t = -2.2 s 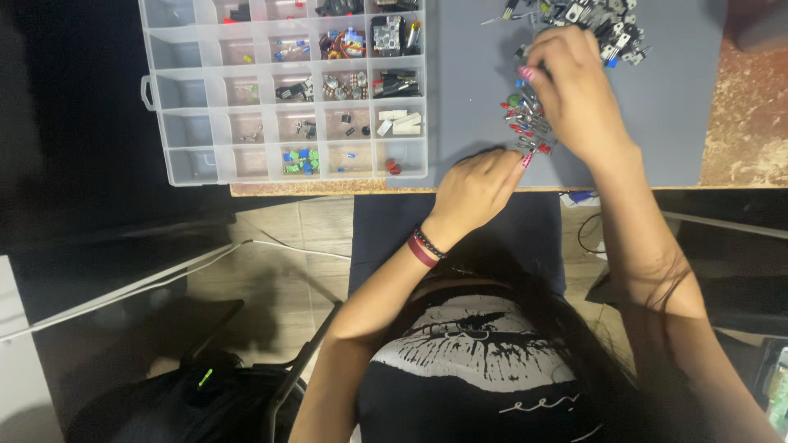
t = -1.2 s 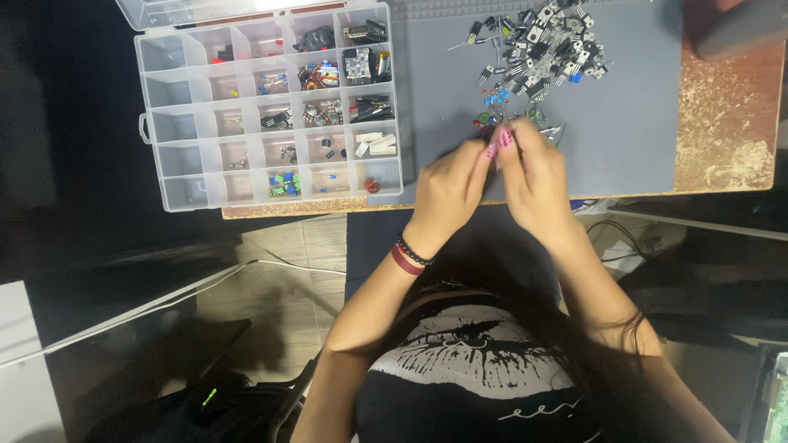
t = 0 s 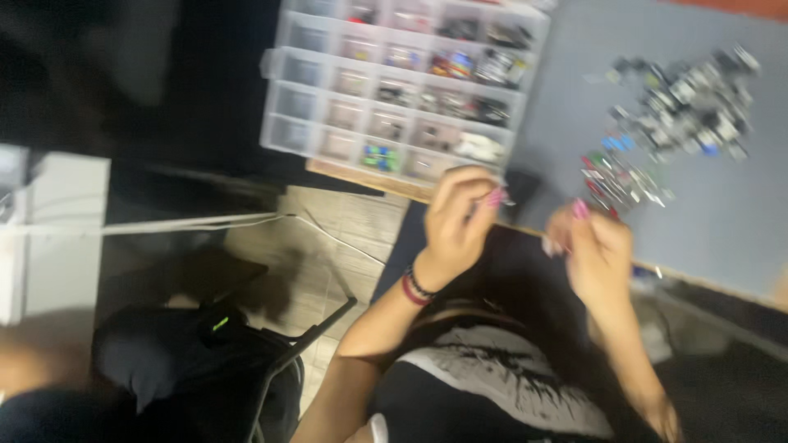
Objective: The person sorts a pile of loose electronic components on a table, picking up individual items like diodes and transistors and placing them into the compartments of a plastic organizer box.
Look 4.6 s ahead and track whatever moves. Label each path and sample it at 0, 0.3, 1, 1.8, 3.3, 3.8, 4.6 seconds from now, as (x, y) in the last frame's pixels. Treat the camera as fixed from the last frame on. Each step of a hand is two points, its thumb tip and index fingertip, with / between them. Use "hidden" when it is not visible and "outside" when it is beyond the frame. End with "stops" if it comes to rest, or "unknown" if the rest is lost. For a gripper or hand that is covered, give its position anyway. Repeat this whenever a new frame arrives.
small clear LED with wire leads: hidden hidden hidden hidden (611, 182) (609, 184) (568, 198)
left hand: (497, 194)/(499, 193) (318, 118)/(319, 115) (341, 108)/(339, 101) (598, 230)/(614, 212) (593, 184)/(606, 202) (592, 192)/(589, 221) (552, 202)/(551, 228)
right hand: (575, 205)/(555, 252) (555, 219)/(555, 266) (563, 220)/(561, 264) (661, 208)/(693, 186) (622, 195)/(605, 190) (615, 199)/(589, 211) (575, 205)/(559, 222)

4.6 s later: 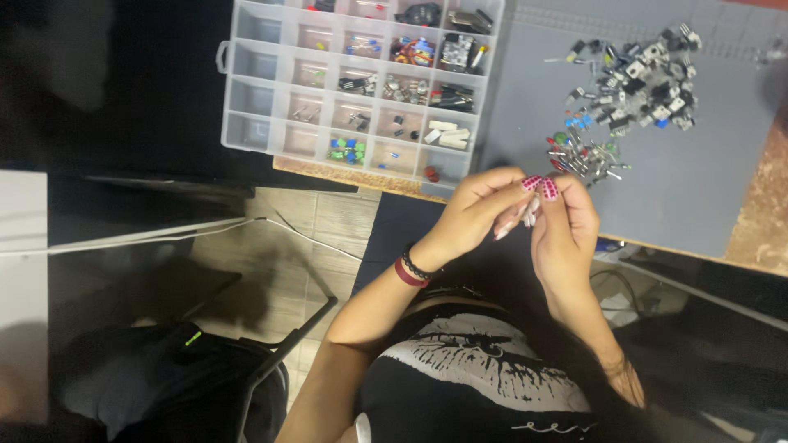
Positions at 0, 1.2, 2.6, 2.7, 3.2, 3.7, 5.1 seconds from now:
small clear LED with wire leads: (540, 178) (488, 183) hidden hidden hidden hidden hidden
left hand: (525, 183)/(526, 209) (470, 193)/(480, 187) (341, 78)/(336, 69) (379, 116)/(381, 102) (579, 180)/(584, 170) (573, 177)/(577, 161) (613, 192)/(626, 181)
right hand: (547, 185)/(533, 202) (502, 175)/(492, 189) (612, 185)/(613, 190) (633, 185)/(647, 179) (631, 175)/(655, 164) (628, 178)/(644, 177) (632, 191)/(641, 187)

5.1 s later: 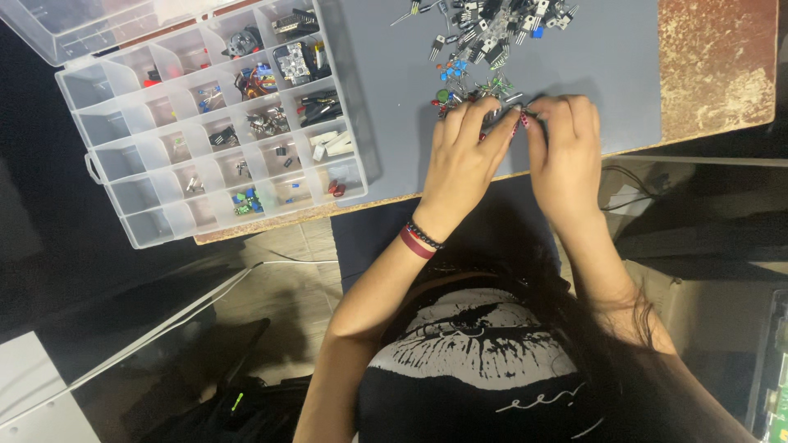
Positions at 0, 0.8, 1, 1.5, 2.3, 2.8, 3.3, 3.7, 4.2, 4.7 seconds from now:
small clear LED with wire leads: hidden hidden hidden hidden hidden hidden hidden (459, 94) (376, 136) (355, 138)
left hand: (508, 130)/(514, 113) (511, 130)/(510, 104) (512, 131)/(508, 103) (506, 127)/(514, 102) (480, 117)/(489, 98) (475, 113)/(481, 95) (468, 113)/(480, 93) (449, 120)/(450, 97) (360, 129)/(369, 154) (343, 164)/(335, 140)
right hand: (530, 117)/(534, 112) (538, 128)/(547, 122) (542, 128)/(545, 122) (549, 95)/(545, 99) (555, 83)/(549, 81) (514, 106)/(523, 101) (558, 73)/(544, 89) (467, 97)/(477, 123) (383, 130)/(387, 133) (365, 126)/(377, 170)

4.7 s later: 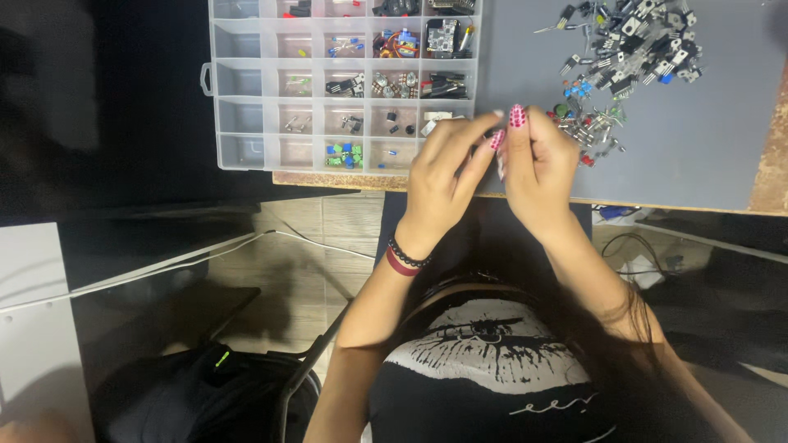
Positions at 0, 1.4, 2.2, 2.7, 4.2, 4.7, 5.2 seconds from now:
small clear LED with wire leads: (507, 121) (469, 154) hidden hidden hidden hidden hidden
small clear LED with wire leads: hidden hidden hidden hidden hidden (572, 112) (557, 124)
left hand: (491, 140)/(497, 116) (463, 168)/(461, 148) (298, 111)/(293, 114) (403, 134)/(405, 128) (504, 161)/(507, 160) (562, 140)/(560, 121) (547, 137)/(539, 131)
right hand: (520, 112)/(503, 158) (480, 144)/(469, 164) (595, 143)/(585, 173) (634, 154)/(649, 143) (636, 143)/(649, 141) (584, 118)/(581, 112) (561, 129)/(549, 136)

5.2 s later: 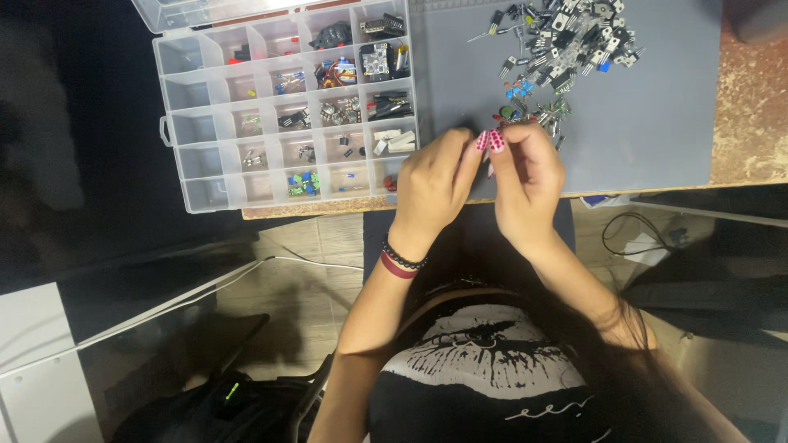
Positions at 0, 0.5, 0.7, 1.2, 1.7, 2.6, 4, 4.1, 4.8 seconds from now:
small clear LED with wire leads: (490, 130) (468, 147) (467, 145) (490, 136) (463, 164) (226, 179) hidden hidden hidden
left hand: (480, 145)/(475, 139) (450, 147)/(461, 171) (457, 147)/(465, 178) (478, 156)/(484, 136) (471, 170)/(463, 156) (418, 244)/(416, 234) (509, 231)/(509, 234) (520, 225)/(520, 227) (532, 220)/(532, 220)
right hand: (495, 134)/(486, 142) (486, 147)/(473, 152) (475, 151)/(468, 145) (491, 142)/(467, 155) (451, 178)/(456, 158) (239, 176)/(221, 180) (573, 152)/(589, 136) (564, 162)/(585, 137) (556, 156)/(571, 141)

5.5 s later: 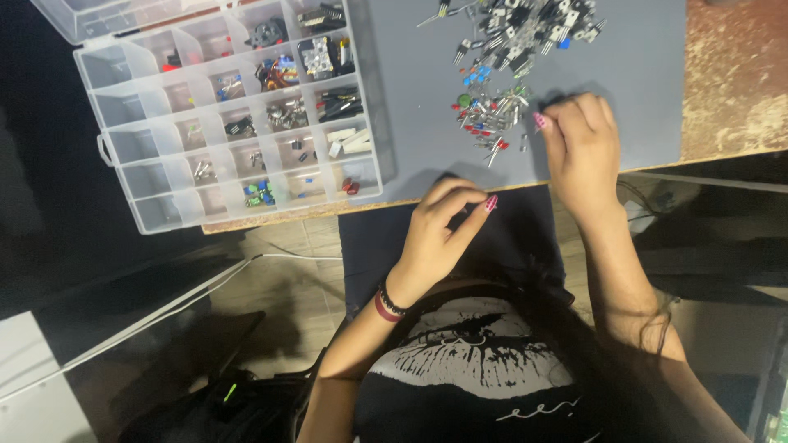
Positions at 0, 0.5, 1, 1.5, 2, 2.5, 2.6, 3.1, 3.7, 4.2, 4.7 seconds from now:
small component with silver leads: hidden (580, 97) (493, 106) (444, 138) (435, 134) (460, 134) (446, 131) (442, 171) (389, 186) (338, 199) (190, 169)
left hand: (487, 203)/(488, 202) (475, 195)/(480, 192) (477, 155)/(479, 118) (438, 143)/(443, 182) (420, 142)/(433, 137) (444, 147)/(449, 133) (436, 145)/(437, 136) (449, 174)/(438, 163) (399, 193)/(393, 179) (345, 206)/(339, 185) (186, 171)/(189, 175)
right hand: (539, 114)/(547, 123) (581, 102)/(562, 121) (503, 105)/(497, 152) (460, 145)/(451, 139) (465, 137)/(455, 160) (476, 136)/(448, 163) (450, 156)/(478, 138) (428, 188)/(434, 144) (388, 201)/(384, 180) (339, 218)/(333, 205) (443, 149)/(439, 147)

